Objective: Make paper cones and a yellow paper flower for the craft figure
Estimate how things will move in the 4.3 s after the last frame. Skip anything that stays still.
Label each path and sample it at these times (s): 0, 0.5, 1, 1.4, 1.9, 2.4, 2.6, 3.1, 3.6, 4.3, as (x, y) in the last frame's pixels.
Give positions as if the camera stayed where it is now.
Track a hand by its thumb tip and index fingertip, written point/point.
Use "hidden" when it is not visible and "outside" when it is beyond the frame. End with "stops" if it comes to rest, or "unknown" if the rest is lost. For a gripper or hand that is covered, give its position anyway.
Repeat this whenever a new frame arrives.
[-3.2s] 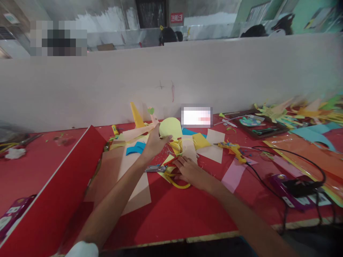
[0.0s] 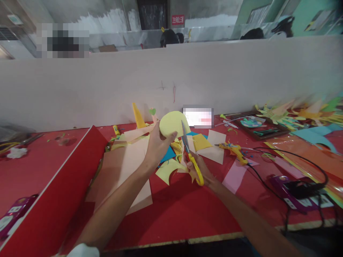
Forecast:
pale yellow paper flower cutout: (174, 124) (174, 125) (174, 126) (174, 128) (175, 130) (179, 135) (183, 142) (188, 139) (167, 119) (174, 124)
scissors with yellow and red handles: (190, 155) (191, 154) (190, 154) (190, 153) (190, 152) (198, 149) (204, 147) (208, 145) (188, 153) (188, 157)
left hand: (177, 131)/(171, 124) (175, 130)/(170, 125) (177, 131)/(170, 125) (178, 133)/(171, 124) (179, 135)/(171, 127) (182, 141)/(177, 132) (183, 149)/(182, 138) (195, 150)/(189, 151) (173, 130)/(166, 135) (175, 135)/(170, 140)

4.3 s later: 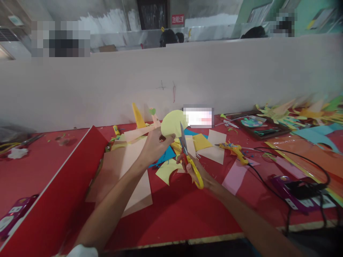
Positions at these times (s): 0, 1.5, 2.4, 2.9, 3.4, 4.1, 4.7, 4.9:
pale yellow paper flower cutout: (174, 124) (174, 124) (173, 127) (176, 128) (178, 129) (179, 130) (184, 145) (184, 145)
scissors with yellow and red handles: (188, 157) (190, 155) (190, 152) (192, 152) (192, 152) (191, 151) (204, 147) (204, 146)
left hand: (175, 135)/(170, 140) (172, 129)/(166, 137) (171, 127)/(161, 136) (173, 131)/(167, 138) (175, 133)/(169, 140) (176, 134)/(170, 141) (180, 144)/(175, 148) (187, 145)/(181, 146)
right hand: (187, 162)/(180, 164) (194, 159)/(184, 168) (195, 155)/(187, 168) (197, 153)/(187, 166) (197, 152)/(188, 166) (194, 152)/(189, 166) (191, 152)/(193, 163) (190, 151)/(194, 162)

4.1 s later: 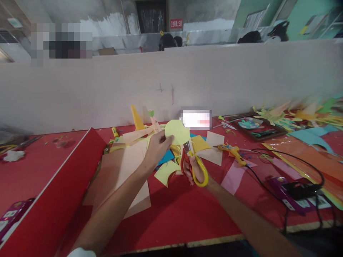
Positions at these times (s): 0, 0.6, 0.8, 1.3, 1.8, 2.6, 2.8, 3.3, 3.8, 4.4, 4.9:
pale yellow paper flower cutout: (177, 132) (182, 147) (182, 147) (167, 134) (171, 136) (174, 138) (175, 139) (171, 136) (162, 128) (165, 132) (167, 133)
scissors with yellow and red handles: (190, 153) (202, 148) (202, 148) (194, 153) (187, 157) (187, 157) (186, 157) (189, 153) (187, 156) (184, 159) (184, 158)
left hand: (174, 136)/(169, 143) (179, 146)/(173, 150) (186, 147)/(180, 148) (173, 131)/(168, 130) (175, 134)/(170, 131) (177, 136)/(171, 127) (177, 137)/(172, 128) (174, 135)/(170, 127) (164, 128)/(157, 116) (167, 131)/(163, 119) (168, 132)/(164, 121)

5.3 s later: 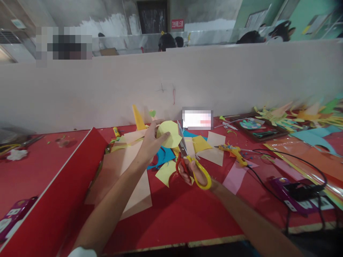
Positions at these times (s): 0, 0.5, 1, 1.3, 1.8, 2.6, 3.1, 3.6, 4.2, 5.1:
pale yellow paper flower cutout: (169, 133) (171, 136) (172, 136) (173, 136) (177, 140) (189, 141) (170, 122) (171, 123) stops
scissors with yellow and red handles: (186, 156) (187, 156) (187, 156) (187, 156) (195, 152) (211, 147) (188, 156) (187, 158) stops
left hand: (172, 132)/(167, 123) (172, 134)/(169, 124) (172, 134)/(169, 124) (173, 136)/(170, 125) (177, 140)/(174, 126) (195, 149)/(190, 147) (174, 130)/(166, 122) (174, 131)/(164, 118) (176, 133)/(165, 118) (177, 133)/(165, 117)
right hand: (192, 161)/(183, 172) (193, 159)/(184, 171) (192, 158)/(184, 170) (192, 159)/(184, 171) (189, 156)/(190, 170) (195, 150)/(199, 160) (190, 161)/(181, 166) (186, 165)/(183, 170) (186, 164)/(183, 170) (187, 165)/(185, 173)

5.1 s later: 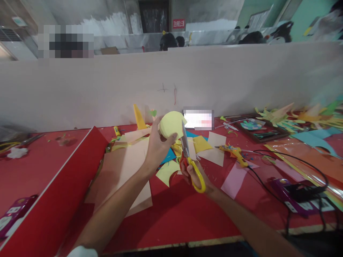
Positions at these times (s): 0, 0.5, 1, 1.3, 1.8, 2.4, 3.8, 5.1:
pale yellow paper flower cutout: (173, 125) (172, 126) (152, 115) (183, 128) (189, 142) (190, 149) (182, 147) (182, 143)
scissors with yellow and red handles: (188, 158) (188, 159) (187, 157) (169, 171) stops
left hand: (178, 133)/(166, 116) (179, 134)/(167, 118) (164, 124)/(140, 105) (182, 136)/(169, 117) (180, 142)/(180, 145) (186, 155)/(180, 157) (174, 139)/(173, 138) (183, 146)/(179, 150)
right hand: (188, 165)/(185, 173) (188, 166)/(185, 174) (183, 161)/(181, 166) (171, 175)/(172, 166) (205, 144)/(192, 153) (193, 148)/(193, 150) (192, 149)/(194, 149) (193, 148)/(195, 147)

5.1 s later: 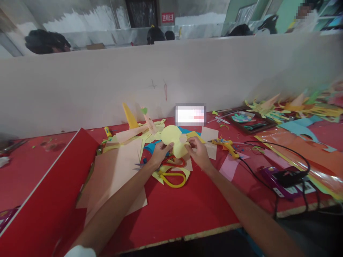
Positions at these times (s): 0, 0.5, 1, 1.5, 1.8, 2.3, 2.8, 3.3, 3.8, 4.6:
pale yellow paper flower cutout: (175, 140) (174, 142) (182, 141) (178, 138) (179, 141) (180, 142) (181, 143) (181, 143) (181, 143) (184, 145)
left hand: (175, 143)/(172, 147) (177, 146)/(173, 145) (176, 145)/(172, 146) (169, 140)/(162, 132) (168, 141)/(170, 135) (170, 143)/(172, 136) (171, 144)/(171, 134) (169, 145)/(170, 133) (163, 137)/(165, 134) (179, 146)/(175, 135)
right hand: (186, 144)/(188, 143) (173, 158)/(174, 142) (184, 145)/(182, 136) (190, 143)/(189, 132) (190, 143)/(191, 130) (189, 143)/(187, 139) (191, 144)/(188, 136) (192, 144)/(188, 135) (189, 144)/(188, 136) (184, 146)/(184, 138)

